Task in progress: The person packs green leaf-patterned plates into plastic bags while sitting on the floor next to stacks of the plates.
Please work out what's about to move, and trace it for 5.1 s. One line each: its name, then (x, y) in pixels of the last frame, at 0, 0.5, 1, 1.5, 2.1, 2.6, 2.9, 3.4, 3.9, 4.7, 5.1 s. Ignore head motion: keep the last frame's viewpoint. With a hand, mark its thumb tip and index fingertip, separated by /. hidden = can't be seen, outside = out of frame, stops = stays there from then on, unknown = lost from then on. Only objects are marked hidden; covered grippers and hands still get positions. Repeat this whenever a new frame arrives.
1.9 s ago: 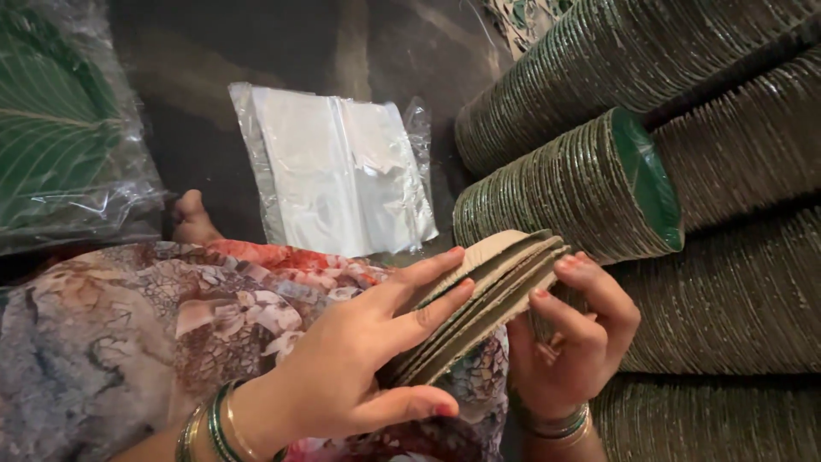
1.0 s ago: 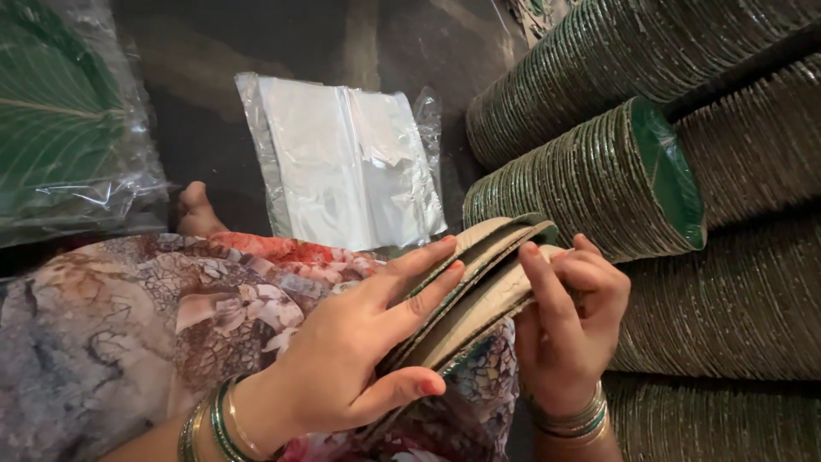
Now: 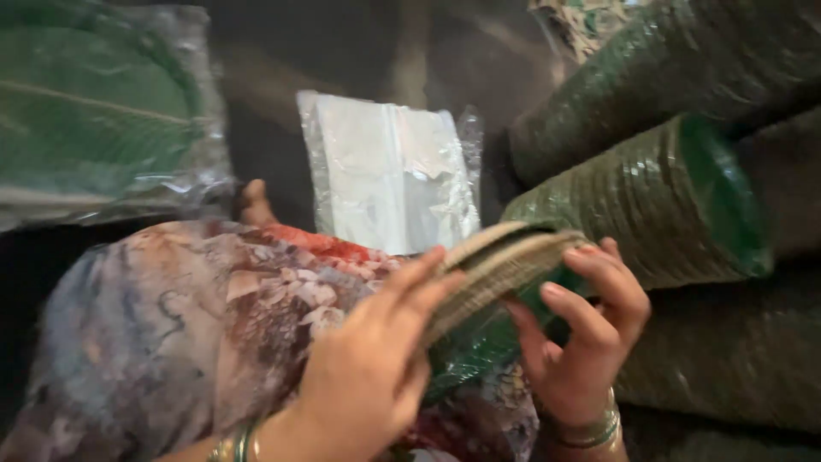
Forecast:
stack of green leaf-patterned plates: (494, 295) (146, 340) (201, 239) stops
clear plastic bag: hidden hidden hidden (379, 181) (400, 178) (424, 210) (438, 217) (442, 226) (436, 234) (432, 241) (434, 242)
left hand: (419, 354)/(451, 271) outside (376, 114)/(380, 105) (350, 145)/(359, 136) (398, 195)/(416, 151) (452, 190)/(425, 207) (453, 198)/(445, 194) (463, 202)/(443, 206) (470, 207)/(446, 217) (461, 216)/(442, 223) (465, 215)/(442, 226)
right hand: (507, 297)/(552, 286) (504, 289)/(522, 278) (368, 211)/(382, 203) (358, 218)/(367, 218) (427, 199)/(419, 203) (461, 213)/(453, 221) (473, 209)/(470, 215) (469, 210)/(457, 217) (465, 220)/(454, 239) (474, 211)/(461, 229) (479, 214)/(467, 235)

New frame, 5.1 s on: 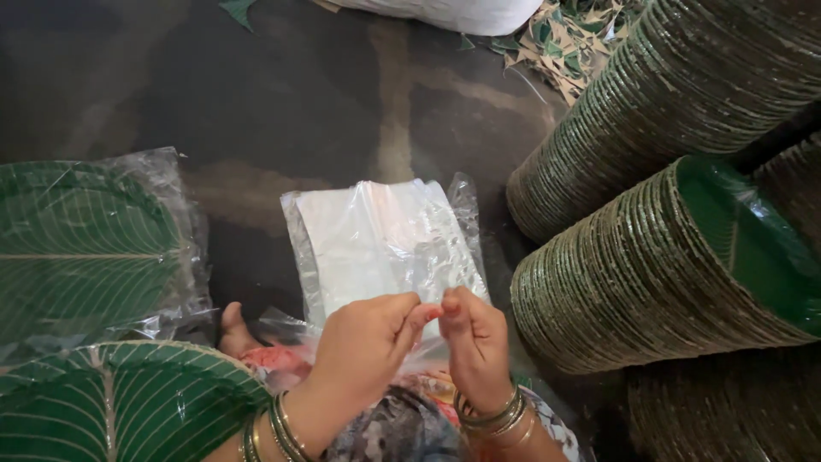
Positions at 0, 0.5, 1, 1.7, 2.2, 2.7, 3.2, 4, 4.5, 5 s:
clear plastic bag: (404, 344) (407, 352) (415, 340) (404, 340) (402, 299) (423, 294) (184, 252) (137, 303) (201, 300) (146, 268)
left hand: (431, 311)/(409, 326) (433, 318)/(413, 332) (424, 316)/(429, 311) (398, 304)/(408, 285) (358, 280)/(354, 264) (340, 270)/(343, 268) outside/(106, 165) outside (103, 264)/(97, 268) outside/(9, 230)
right hand: (452, 303)/(444, 327) (440, 313)/(439, 337) (462, 287)/(465, 283) (432, 321)/(425, 316) (463, 306)/(448, 265) (529, 268)/(525, 241) (341, 273)/(309, 228) (330, 386)/(295, 353) (363, 322)/(331, 295) (311, 259)/(277, 236)

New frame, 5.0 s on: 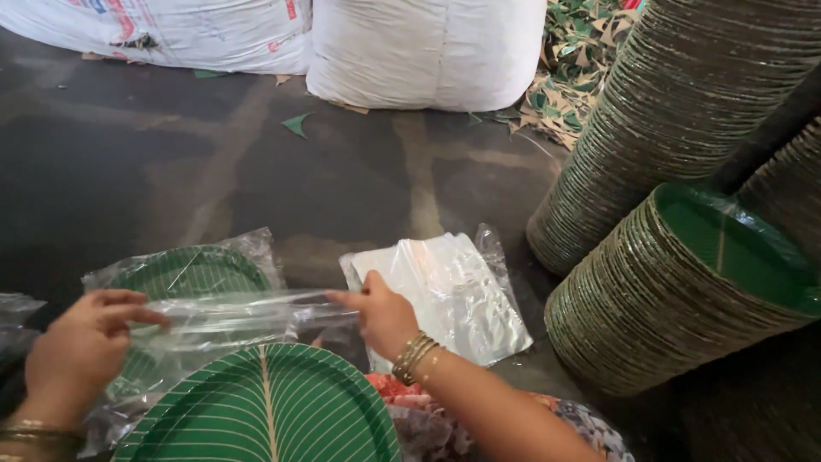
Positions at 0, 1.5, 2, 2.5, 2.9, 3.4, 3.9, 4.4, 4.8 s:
stack of green leaf-patterned plates: (263, 417) (435, 430) (387, 403) (141, 316) (206, 322) stops
clear plastic bag: (237, 331) (442, 425) (408, 391) (162, 312) (225, 317) stops
stack of green leaf-patterned plates: hidden hidden hidden hidden hidden (753, 232) (554, 298) (469, 354) (471, 348)
left hand: (124, 331)/(151, 313) outside/(322, 418) (271, 418)/(263, 385) (165, 362)/(134, 351) (353, 329)/(343, 304) (382, 357)/(390, 345) (453, 358)/(460, 320) (452, 393)/(449, 319) (459, 393)/(451, 315)

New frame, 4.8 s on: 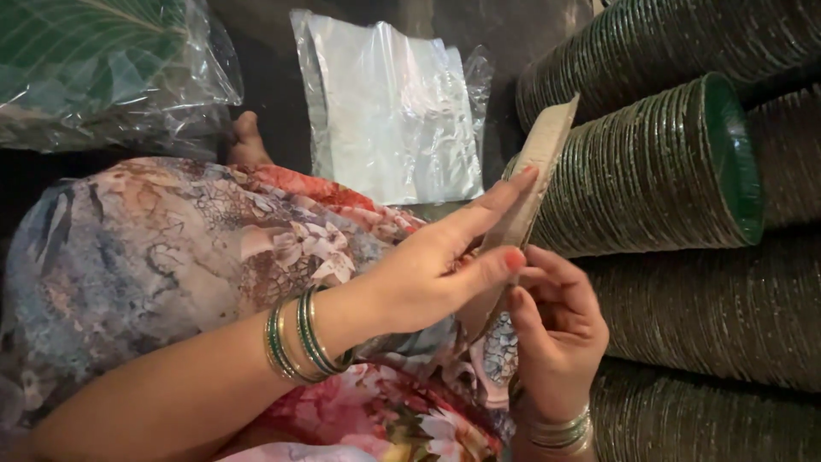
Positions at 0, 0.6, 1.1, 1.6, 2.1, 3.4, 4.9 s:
stack of green leaf-patterned plates: (520, 218) (456, 176) (403, 206) (394, 216) (441, 229) (582, 321) (341, 272)
small bunch of green leaf-patterned plates: hidden (618, 348) (551, 350) stops
few green leaf-patterned plates: (731, 158) (731, 158) (731, 158) (751, 185) (601, 215) (737, 363) hidden
left hand: (509, 268)/(527, 174) (378, 172)/(384, 116) (353, 172)/(357, 129) (345, 182)/(344, 139) (401, 216)/(428, 158) (561, 429)/(599, 301) (201, 257)/(211, 174)
right hand: (513, 295)/(529, 257) (614, 401)/(608, 379) (656, 285)/(670, 274) (699, 222)/(741, 204) (525, 328)/(546, 307) (655, 331)/(679, 353) (528, 299)/(567, 279)

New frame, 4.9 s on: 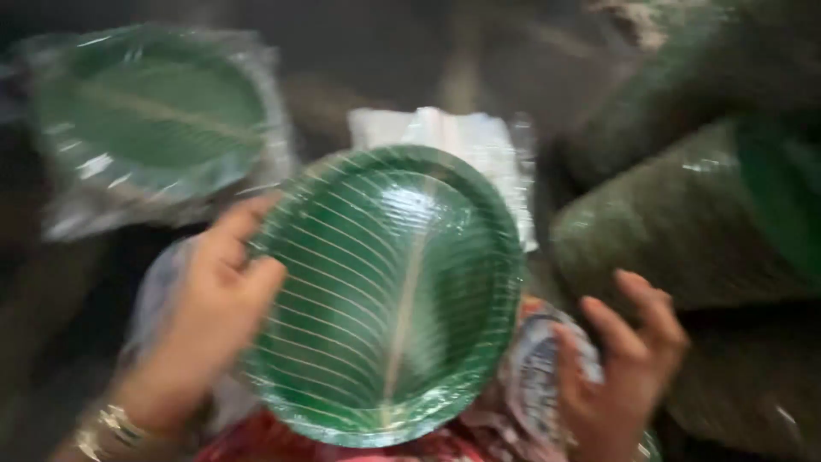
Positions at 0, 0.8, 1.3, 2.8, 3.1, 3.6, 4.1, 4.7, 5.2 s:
stack of green leaf-patterned plates: (387, 293) (195, 269) stops
clear plastic bag: hidden hidden (446, 181) (481, 187) (462, 205) (471, 212) stops
left hand: (279, 271)/(290, 211) (437, 124)/(439, 105) (420, 170)/(422, 162) (436, 145)/(439, 138) (467, 180)/(468, 165) (478, 181)/(473, 187) (481, 180)/(471, 190) (481, 189)/(473, 196) (478, 184)/(466, 202)
right hand: (561, 323)/(595, 300) (430, 222)/(458, 208) (439, 202)/(448, 217) (556, 184)/(573, 174) (475, 196)/(489, 172) (508, 184)/(494, 200) (500, 187)/(488, 196) (497, 191)/(489, 192) (508, 182)/(500, 196)

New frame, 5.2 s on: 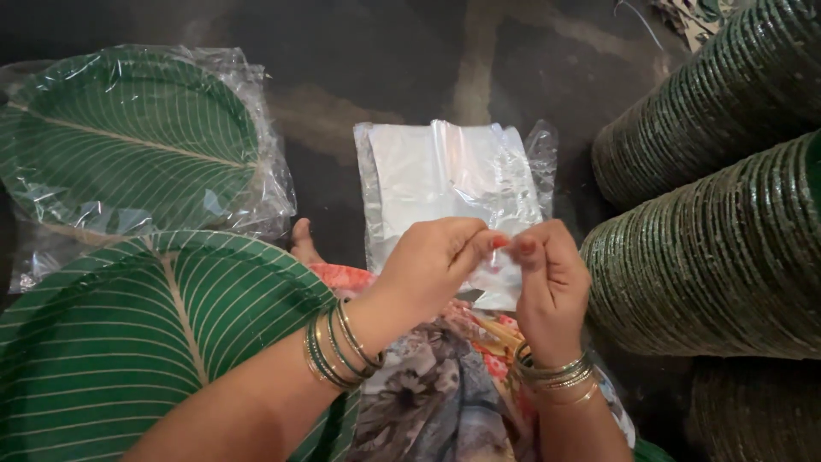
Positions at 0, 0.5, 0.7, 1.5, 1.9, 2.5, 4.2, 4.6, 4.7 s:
stack of green leaf-patterned plates: (180, 359) (180, 359) (180, 359) (180, 359) (180, 359) (180, 359) (130, 158) (86, 145) (86, 145)
small bunch of green leaf-patterned plates: (668, 458) (668, 458) (668, 458) (668, 458) (668, 458) hidden hidden hidden (659, 407)
clear plastic bag: (488, 276) (477, 283) (476, 269) (471, 222) (457, 212) (252, 127) (127, 162) (100, 160) (100, 160)
left hand: (493, 238)/(481, 257) (482, 262)/(465, 258) (470, 241)/(468, 228) (412, 179)/(422, 154) (389, 177)/(433, 176) (112, 88)/(142, 67) (163, 233)/(173, 214) (399, 260)/(401, 232) (408, 266)/(416, 251)
right hand: (527, 236)/(520, 250) (496, 255)/(511, 221) (495, 248)/(519, 226) (541, 241)/(528, 191) (514, 241)/(508, 182) (407, 203)/(369, 152) unknown

